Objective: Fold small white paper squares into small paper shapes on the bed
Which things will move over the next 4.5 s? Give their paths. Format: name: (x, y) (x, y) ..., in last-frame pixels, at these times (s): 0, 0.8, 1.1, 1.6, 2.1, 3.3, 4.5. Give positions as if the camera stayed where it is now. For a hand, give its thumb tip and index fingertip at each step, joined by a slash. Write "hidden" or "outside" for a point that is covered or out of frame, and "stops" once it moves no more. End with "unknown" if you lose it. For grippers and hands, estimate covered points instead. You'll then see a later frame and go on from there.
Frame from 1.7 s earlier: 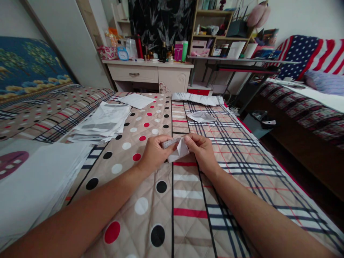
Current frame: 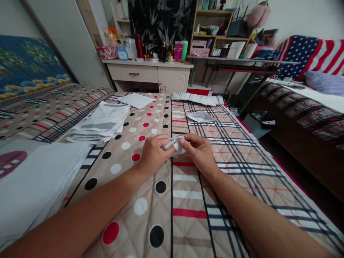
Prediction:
small white folded paper: (177, 145) (177, 147) (177, 148) (181, 150) (178, 142) (179, 133) (181, 141)
left hand: (174, 144)/(169, 153) (176, 143)/(172, 150) (176, 144)/(172, 152) (181, 146)/(176, 139) (174, 134)/(175, 139) (184, 145)/(180, 145) (167, 143)/(179, 133)
right hand: (179, 140)/(177, 142) (179, 141)/(177, 144) (180, 140)/(178, 145) (184, 137)/(185, 143) (186, 136)/(190, 145) (191, 133)/(189, 141) (191, 136)/(194, 145)

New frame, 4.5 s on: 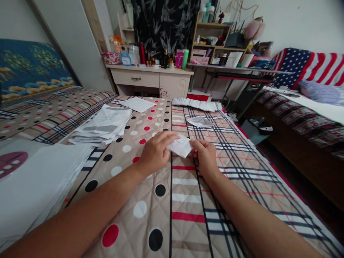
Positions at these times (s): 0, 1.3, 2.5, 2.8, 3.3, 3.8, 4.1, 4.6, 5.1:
small white folded paper: (181, 145) (178, 154) (175, 150) (175, 151) (175, 155) stops
left hand: (167, 147)/(179, 138) (177, 145)/(177, 142) (176, 144)/(174, 140) (176, 145)/(174, 141) (178, 146)/(178, 150) (177, 148)/(176, 148) (176, 146)/(175, 147) (174, 141)/(173, 149) (177, 149)/(177, 138)
right hand: (190, 140)/(194, 149) (182, 144)/(182, 147) (178, 148)/(181, 142) (181, 146)/(183, 144) (181, 147)/(182, 149) (179, 148)/(180, 149) (180, 145)/(179, 150) (177, 149)/(178, 147) (178, 150)/(180, 147)

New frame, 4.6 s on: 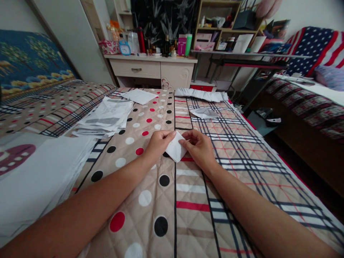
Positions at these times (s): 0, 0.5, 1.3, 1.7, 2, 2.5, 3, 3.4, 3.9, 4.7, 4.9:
left hand: (178, 132)/(177, 140) (181, 140)/(180, 129) (178, 145)/(175, 145) (176, 147)/(175, 143) (171, 148)/(171, 145) (169, 147)/(170, 146) (167, 147)/(170, 146) (169, 148)/(172, 148) (166, 147)/(170, 149) (167, 149)/(167, 153) (176, 153)/(167, 149)
right hand: (181, 141)/(182, 138) (182, 141)/(184, 139) (181, 148)/(182, 147) (182, 150)/(183, 148) (182, 149)/(181, 147) (183, 149)/(178, 150) (185, 149)/(178, 153) (185, 149)/(179, 151) (182, 154)/(179, 158) (177, 161)/(179, 160) (182, 155)/(179, 156)

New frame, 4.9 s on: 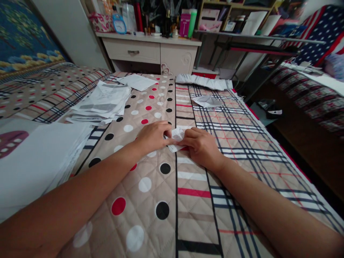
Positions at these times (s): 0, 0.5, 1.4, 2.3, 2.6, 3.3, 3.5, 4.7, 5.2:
small white folded paper: (176, 139) (177, 138) (177, 129) (189, 129) (188, 130) (186, 134) (190, 132) (188, 135) (188, 135)
left hand: (177, 142)/(168, 138) (176, 144)/(172, 130) (179, 133)/(169, 132) (182, 127)/(179, 130) (179, 125)/(178, 130) (175, 130)/(174, 133) (180, 126)/(178, 126) (183, 133)/(180, 133) (179, 129)/(176, 137)
right hand: (183, 144)/(180, 144) (189, 141)/(190, 138) (186, 129)/(184, 136) (190, 130)/(192, 136) (188, 132)/(192, 139) (186, 135)/(189, 141) (189, 131)/(188, 134) (185, 132)/(185, 134) (184, 131)/(185, 134)

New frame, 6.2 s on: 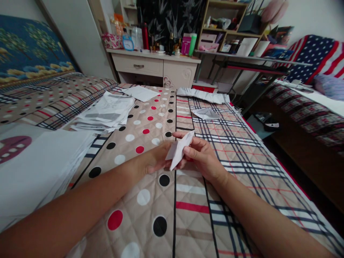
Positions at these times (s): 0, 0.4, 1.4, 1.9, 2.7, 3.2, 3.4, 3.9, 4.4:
small white folded paper: (180, 149) (184, 149) (179, 149) (178, 150) (178, 154) (177, 157) stops
left hand: (190, 149)/(187, 158) (177, 135)/(180, 140) (177, 149)/(176, 143) (177, 141)/(178, 143) (175, 147)/(178, 148) (168, 149)/(175, 156) (172, 151)/(176, 154) (168, 151)/(175, 159) (165, 149)/(174, 159)
right hand: (183, 149)/(177, 144) (186, 147)/(185, 148) (182, 149)/(186, 149) (182, 150)/(186, 149) (185, 150)/(183, 150) (187, 154)/(183, 159) (189, 155)/(182, 157) (189, 156)/(185, 162) (188, 156)/(186, 164)

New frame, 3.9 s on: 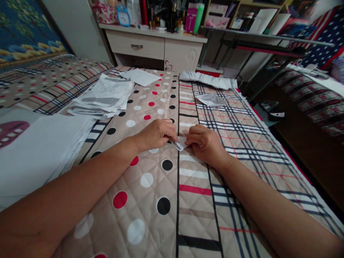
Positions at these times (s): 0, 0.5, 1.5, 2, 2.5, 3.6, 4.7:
small white folded paper: (180, 143) (180, 144) (180, 143) (182, 141) (181, 133) (183, 128) (182, 138)
left hand: (171, 137)/(178, 145) (167, 135)/(177, 145) (178, 142)/(170, 139) (180, 145)/(172, 137) (182, 132)/(174, 131) (180, 131)/(179, 121) (180, 132)/(181, 131)
right hand: (193, 142)/(188, 148) (191, 142)/(189, 150) (189, 143)/(188, 150) (195, 143)/(185, 134) (183, 138)/(184, 130) (188, 134)/(185, 123) (188, 134)/(184, 133)

